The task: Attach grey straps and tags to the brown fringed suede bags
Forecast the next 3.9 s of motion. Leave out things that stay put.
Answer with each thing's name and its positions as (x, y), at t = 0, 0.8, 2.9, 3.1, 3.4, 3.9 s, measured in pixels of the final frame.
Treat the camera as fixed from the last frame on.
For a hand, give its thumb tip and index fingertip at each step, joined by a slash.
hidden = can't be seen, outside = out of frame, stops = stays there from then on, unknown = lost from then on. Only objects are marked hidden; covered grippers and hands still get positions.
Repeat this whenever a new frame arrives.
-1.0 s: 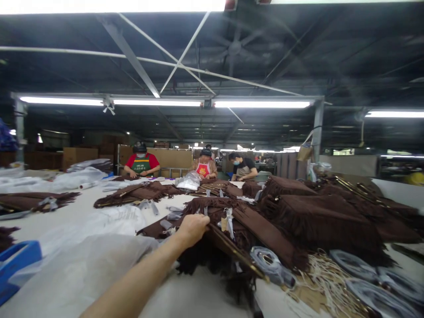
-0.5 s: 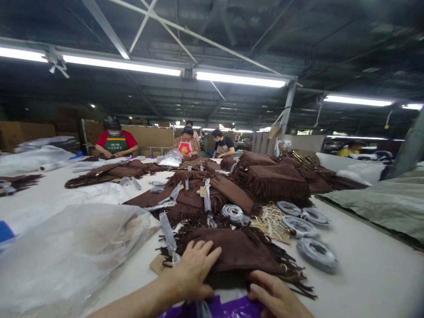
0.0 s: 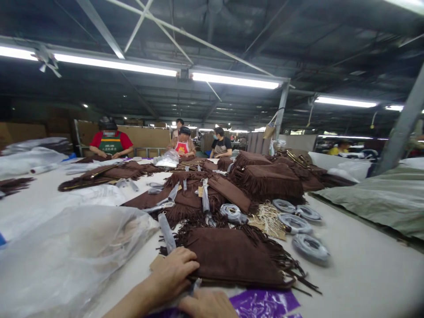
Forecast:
brown fringed suede bag: (232, 257) (214, 247) (158, 249) stops
left hand: (186, 281)/(198, 273) (184, 269)/(185, 267) unknown
right hand: outside/(182, 305) (291, 282)/(296, 291) (129, 286)/(124, 296) (123, 282)/(117, 296) (115, 291)/(105, 295) (116, 287)/(108, 295)

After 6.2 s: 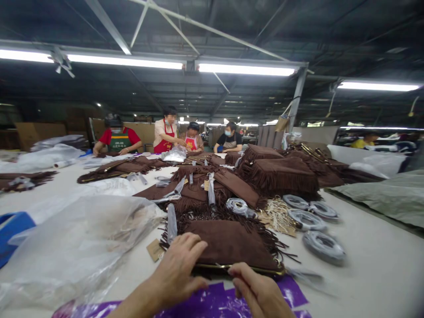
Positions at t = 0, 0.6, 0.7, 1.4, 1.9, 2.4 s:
brown fringed suede bag: (227, 245) (213, 235) (214, 235) (219, 232) (222, 233) (221, 235)
left hand: (204, 276)/(207, 259) (184, 236)/(186, 243) (187, 238)/(188, 244) (189, 233)/(194, 234) (191, 234)/(193, 236) (190, 237)/(202, 223)

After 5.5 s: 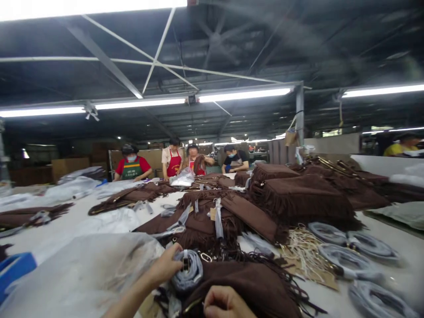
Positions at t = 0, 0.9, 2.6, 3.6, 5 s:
brown fringed suede bag: (242, 287) (250, 281) (246, 276) (248, 289) (249, 288)
coiled grey strap: (187, 270) (199, 276) hidden (180, 271) (191, 278)
left hand: (179, 268)/(182, 257) (201, 255)/(206, 263) (207, 251)/(209, 260) (213, 276)/(216, 286) (189, 266)/(199, 259)
right hand: (207, 317)/(208, 317) (210, 276)/(215, 288) (226, 270)/(223, 263) (220, 273)/(219, 280) (218, 285)/(222, 301)

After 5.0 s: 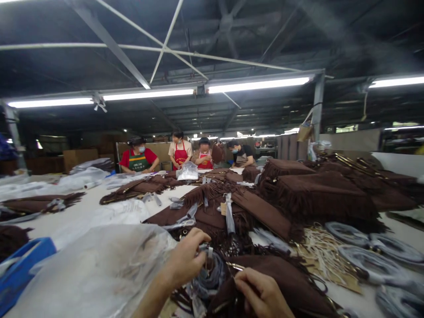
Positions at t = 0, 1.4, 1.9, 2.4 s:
brown fringed suede bag: (268, 287) (257, 291) (275, 292) (257, 293)
left hand: (205, 261)/(215, 254) (236, 302)/(253, 301) (239, 286)/(244, 298) outside/(259, 311)

